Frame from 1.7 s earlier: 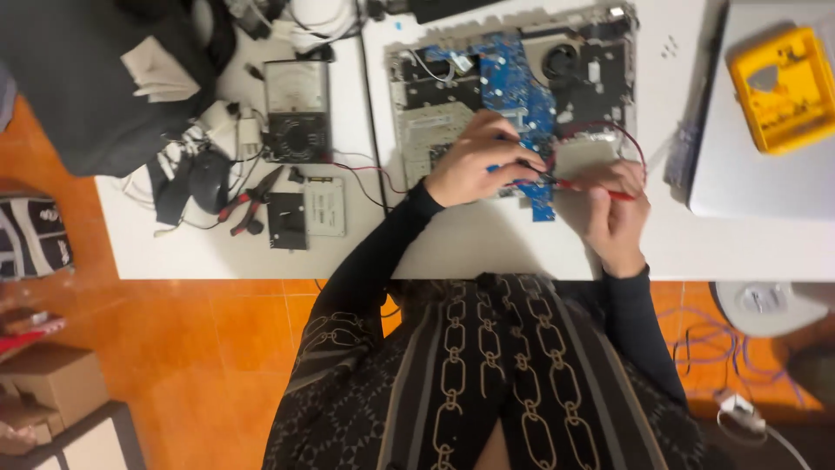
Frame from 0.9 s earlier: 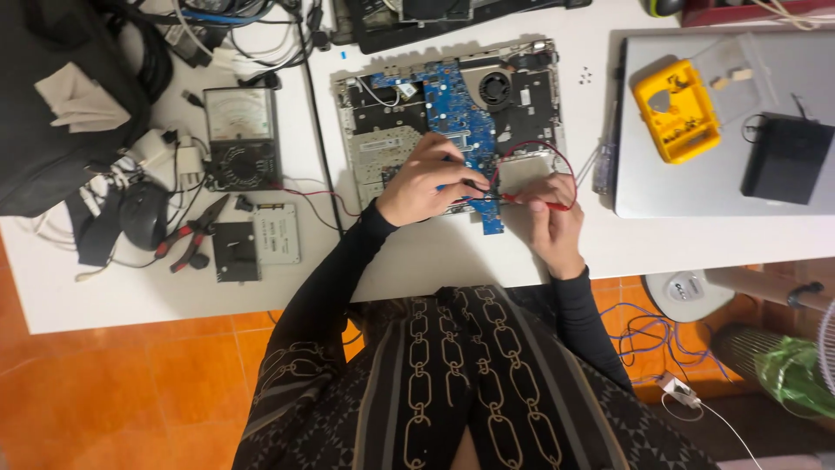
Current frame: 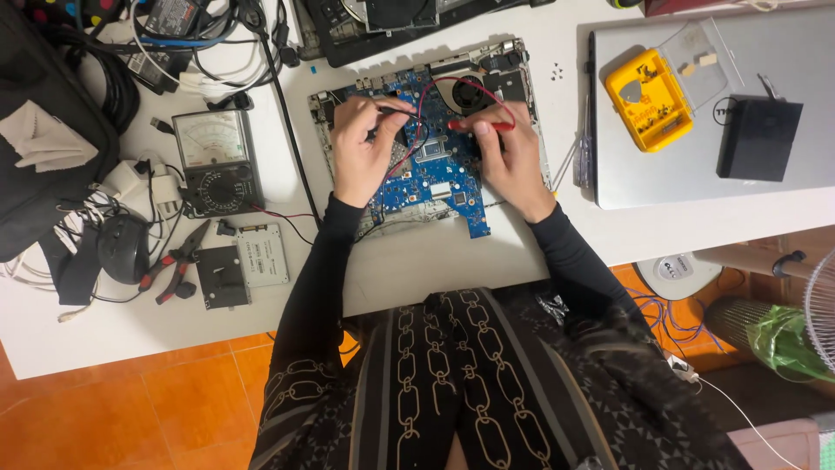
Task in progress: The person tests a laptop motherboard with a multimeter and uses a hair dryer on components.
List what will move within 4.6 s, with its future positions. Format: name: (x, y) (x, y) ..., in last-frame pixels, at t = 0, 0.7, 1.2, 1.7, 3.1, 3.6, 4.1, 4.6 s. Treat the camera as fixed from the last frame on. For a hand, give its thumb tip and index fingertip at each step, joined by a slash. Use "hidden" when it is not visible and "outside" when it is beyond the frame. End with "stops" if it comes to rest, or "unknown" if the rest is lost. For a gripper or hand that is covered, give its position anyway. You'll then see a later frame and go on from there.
red multimeter probe: (483, 125) (478, 123) (482, 127) (481, 126) (478, 102) (476, 98) stops
black multimeter probe: (395, 111) (398, 114) (404, 118) (404, 116) (392, 94) stops
left hand: (406, 114)/(407, 108) (412, 120)/(411, 115) (416, 123)/(417, 116) (416, 123)/(419, 117) (409, 93)/(408, 84) (407, 91)/(405, 85) (406, 88)/(402, 79) (410, 92)/(408, 84)
right hand: (480, 119)/(469, 126) (472, 120)/(466, 123) (475, 123)/(467, 124) (473, 124)/(466, 123) (474, 95)/(464, 100) (470, 97)/(462, 94) (466, 100)/(459, 93) (466, 105)/(457, 96)

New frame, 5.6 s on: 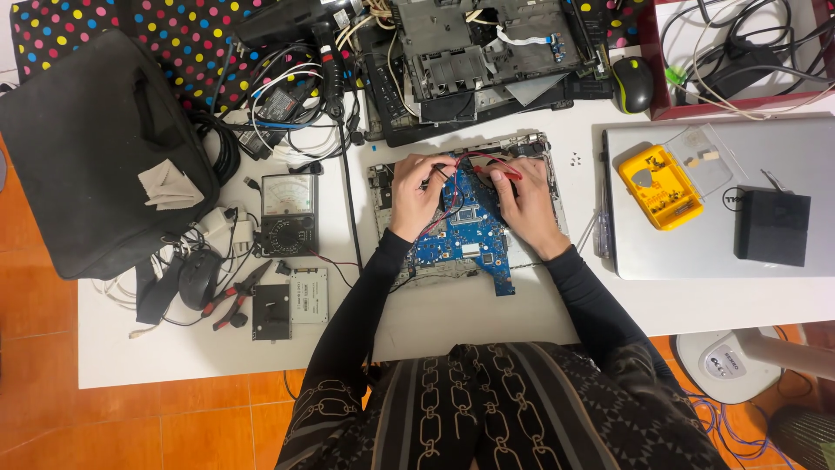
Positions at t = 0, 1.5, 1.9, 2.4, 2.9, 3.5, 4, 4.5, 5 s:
red multimeter probe: (500, 174) (547, 288) (545, 285) (535, 279) (537, 287) (537, 285) (536, 284) (487, 270) (438, 266)
black multimeter probe: (440, 168) (442, 274) (465, 279) (460, 279) (470, 283) (472, 281) (468, 277) (389, 266) (384, 267)
left hand: (451, 170)/(451, 162) (442, 275)/(441, 272) (465, 282)/(465, 277) (471, 283)/(470, 279) (469, 282)/(475, 283) (465, 285)/(477, 282) (465, 279)/(477, 275) (390, 268)/(388, 264) (386, 269)/(382, 264)
right hand: (494, 174)/(489, 170) (548, 286)/(536, 282) (546, 282)/(534, 283) (534, 273)/(525, 278) (537, 282)/(526, 282) (534, 281)/(525, 281) (534, 278)/(523, 279) (482, 275)/(477, 262) (435, 273)/(427, 257)

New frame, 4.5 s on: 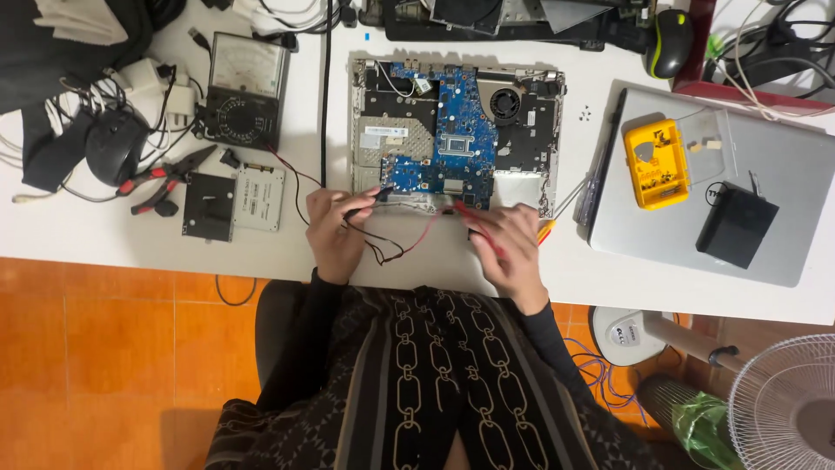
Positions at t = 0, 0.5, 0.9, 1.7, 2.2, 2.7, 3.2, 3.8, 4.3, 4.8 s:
red multimeter probe: (479, 228) (426, 214) (420, 213) (419, 211) (420, 209) (418, 221) (418, 222) (411, 219) (421, 219) (497, 187)
black multimeter probe: (368, 202) (360, 202) (361, 205) (366, 201) (370, 194) (366, 199) (364, 203) (358, 203) (358, 191) (397, 122)
left hand: (368, 205)/(368, 200) (362, 204)/(359, 198) (363, 205)/(363, 201) (365, 203)/(366, 198) (367, 196)/(366, 191) (366, 203)/(368, 193) (365, 206)/(365, 198) (356, 203)/(362, 196) (357, 193)/(357, 186) (397, 123)/(402, 115)
right hand: (472, 234)/(470, 218) (421, 222)/(417, 201) (416, 224)/(411, 202) (418, 222)/(413, 203) (419, 219)/(414, 197) (421, 231)/(411, 210) (418, 234)/(415, 213) (411, 229)/(402, 207) (416, 222)/(413, 211) (489, 186)/(487, 176)

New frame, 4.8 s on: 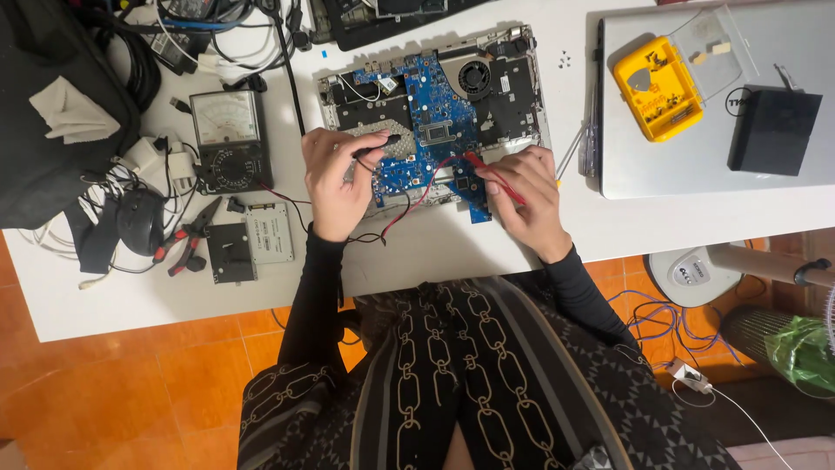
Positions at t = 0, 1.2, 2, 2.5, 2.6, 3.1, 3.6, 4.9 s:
red multimeter probe: (496, 180) (505, 159) (524, 147) (543, 137) (545, 136) (437, 113) (388, 133) (148, 126)
black multimeter probe: (377, 146) (447, 136) (467, 140) (392, 118) (360, 109) (391, 152) (366, 173) (182, 155)
left hand: (379, 147)/(380, 138) (450, 142)/(456, 134) (455, 150)/(464, 135) (389, 115)/(390, 106) (365, 112)/(365, 97) (406, 141)/(400, 129) (382, 157)/(368, 148) (256, 198)/(248, 169)
right hand: (487, 181)/(483, 171) (500, 163)/(495, 149) (499, 156)/(491, 150) (517, 150)/(512, 142) (519, 149)/(513, 138) (415, 158)/(402, 110) (369, 193)/(353, 127) (488, 187)/(521, 149)

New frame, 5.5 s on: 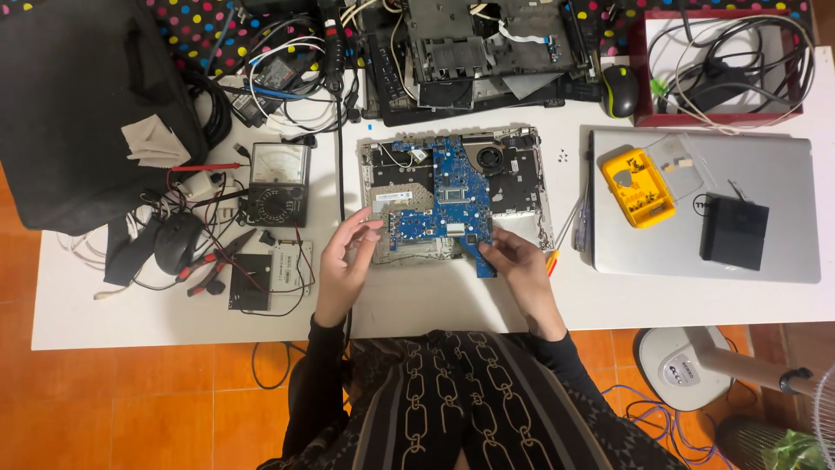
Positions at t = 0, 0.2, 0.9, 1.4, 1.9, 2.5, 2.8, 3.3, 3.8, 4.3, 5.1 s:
blue laptop motherboard with fan: (454, 195) (452, 195) (438, 172) (355, 175) (290, 160) (270, 154) (272, 152) (277, 162) (318, 175) (322, 173) (306, 160)
black hair dryer: (294, 4) (294, 4) (294, 4) (294, 4) (294, 4) outside outside outside (494, 178) (456, 220) (467, 228)
left hand: (374, 236)/(370, 209) (364, 229)/(362, 202) (380, 149)/(406, 118) (340, 171)/(414, 145) (270, 161)/(332, 127) (253, 167)/(317, 133) (253, 158)/(323, 131) (251, 161)/(326, 133) (290, 167)/(345, 133) (297, 165)/(352, 127) (277, 164)/(327, 114)
right hand: (484, 249)/(484, 232) (491, 246)/(485, 229) (490, 235)/(483, 209) (433, 226)/(422, 205) (356, 70)/(357, 57) (314, 23)/(341, 19) outside (433, 70)/(462, 59) (484, 221)/(492, 217) (464, 254)/(475, 244) (474, 261)/(486, 251)

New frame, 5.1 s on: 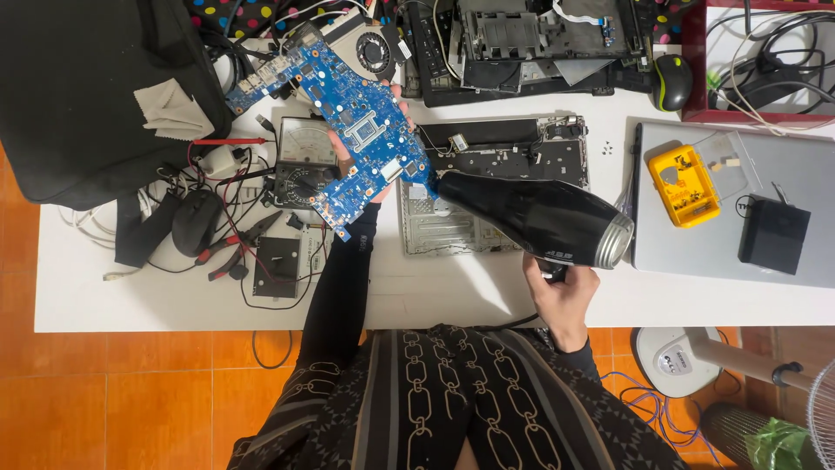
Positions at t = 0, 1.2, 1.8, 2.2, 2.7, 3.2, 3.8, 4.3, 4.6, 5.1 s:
blue laptop motherboard with fan: (364, 132) (387, 140) (401, 165) (376, 176) (371, 180) (394, 180) (381, 178) (386, 186) (377, 188) (383, 191)
black hair dryer: (545, 218) (510, 248) (543, 210) (607, 182) (596, 169) (554, 212) (472, 255) (585, 199) (587, 201) (587, 213)
left hand: (325, 135)/(379, 84) (355, 142)/(400, 94) (375, 173)/(429, 123) (353, 184)/(417, 133) (336, 182)/(407, 137) (366, 186)/(430, 144) (361, 180)/(418, 135) (360, 192)/(426, 148) (346, 195)/(422, 150) (352, 196)/(422, 150)
right hand: (530, 254)/(544, 244) (499, 279)/(509, 261) (515, 245)/(528, 235) (545, 219)/(563, 210) (539, 208)/(559, 200) (508, 238)/(519, 228) (470, 303)/(481, 267) (534, 226)/(546, 219) (536, 228)/(550, 223) (536, 235)/(552, 226)

